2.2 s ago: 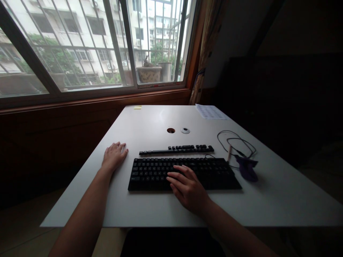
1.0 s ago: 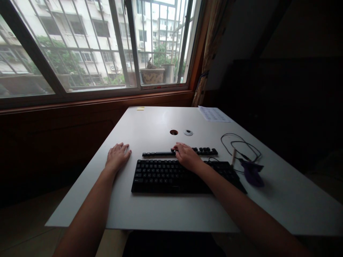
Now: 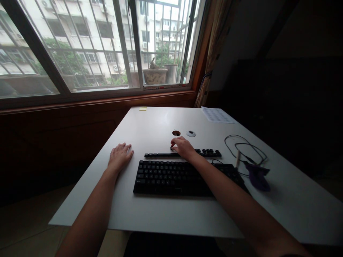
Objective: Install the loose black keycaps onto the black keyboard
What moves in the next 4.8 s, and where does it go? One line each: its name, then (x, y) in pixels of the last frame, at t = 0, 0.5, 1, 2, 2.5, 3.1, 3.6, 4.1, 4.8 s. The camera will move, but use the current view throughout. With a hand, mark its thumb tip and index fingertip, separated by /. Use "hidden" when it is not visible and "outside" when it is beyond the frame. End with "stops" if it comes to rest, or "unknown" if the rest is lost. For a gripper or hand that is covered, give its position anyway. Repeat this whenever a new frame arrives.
small black keycap: (172, 148) (175, 169) (178, 182) (178, 183) (178, 183) (178, 183) (179, 184) (178, 183) hidden
right hand: (173, 148)/(171, 145) (177, 170)/(175, 168) (178, 185)/(177, 185) (181, 185)/(176, 185) (181, 185)/(177, 184) (180, 185)/(176, 184) (181, 187)/(176, 182) (181, 189)/(175, 184) (182, 191)/(175, 183)

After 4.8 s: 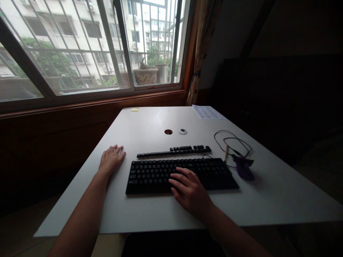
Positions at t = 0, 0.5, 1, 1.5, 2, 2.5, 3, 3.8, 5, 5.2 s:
small black keycap: (171, 149) (171, 149) (171, 149) (171, 149) (168, 147) (167, 146) (174, 173) (174, 179) hidden hidden
right hand: (174, 188)/(168, 181) (175, 187)/(168, 182) (181, 153)/(174, 148) (175, 150)/(170, 148) (169, 145)/(166, 143) (167, 147)/(165, 144) (176, 174)/(175, 172) (174, 182)/(173, 184) (179, 191)/(173, 180) (179, 190)/(173, 181)

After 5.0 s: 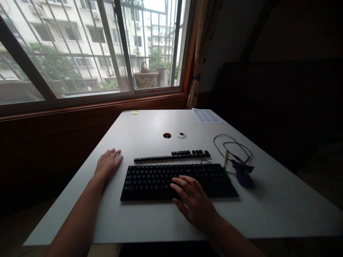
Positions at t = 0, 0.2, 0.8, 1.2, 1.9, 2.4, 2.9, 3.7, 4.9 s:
small black keycap: (174, 153) (174, 153) (174, 153) (174, 153) (174, 153) (174, 153) (174, 153) (168, 152) (176, 181)
right hand: (175, 198)/(170, 186) (176, 197)/(169, 187) (176, 196)/(169, 188) (176, 196)/(169, 188) (175, 196)/(168, 188) (183, 175)/(175, 170) (178, 155)/(172, 152) (171, 150)/(167, 147) (179, 184)/(176, 179)

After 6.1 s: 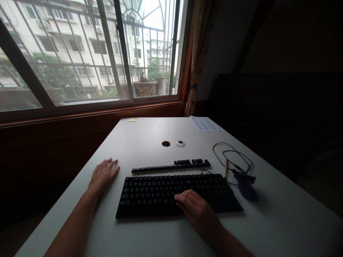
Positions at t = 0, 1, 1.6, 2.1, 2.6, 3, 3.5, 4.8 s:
right hand: (181, 202)/(174, 200) (180, 205)/(173, 203) (182, 215)/(173, 201) (182, 211)/(174, 201) (181, 215)/(174, 201) (182, 213)/(174, 199) (182, 214)/(174, 201) (181, 217)/(174, 199)

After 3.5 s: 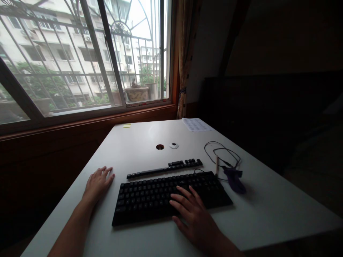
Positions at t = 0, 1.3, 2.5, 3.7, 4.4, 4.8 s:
small black keycap: (170, 164) (170, 164) (167, 164) (177, 193) (178, 202) (178, 201)
right hand: (178, 214)/(169, 202) (177, 217)/(169, 200) (171, 165)/(167, 162) (178, 194)/(177, 195) (179, 203)/(176, 203) (181, 204)/(175, 203)

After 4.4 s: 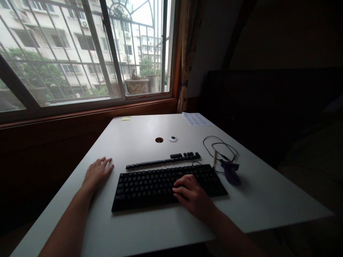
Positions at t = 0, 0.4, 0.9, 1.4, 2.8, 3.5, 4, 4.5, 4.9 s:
long black keycap: (176, 156) (176, 156) (176, 156) (176, 156) (176, 156) (176, 155) (172, 154) (171, 153) (184, 172)
right hand: (176, 192)/(173, 193) (178, 193)/(173, 192) (179, 194)/(172, 191) (179, 193)/(173, 190) (183, 154)/(181, 153) (174, 155)/(173, 154) (171, 154)/(169, 154) (171, 153)/(169, 152) (181, 172)/(179, 171)

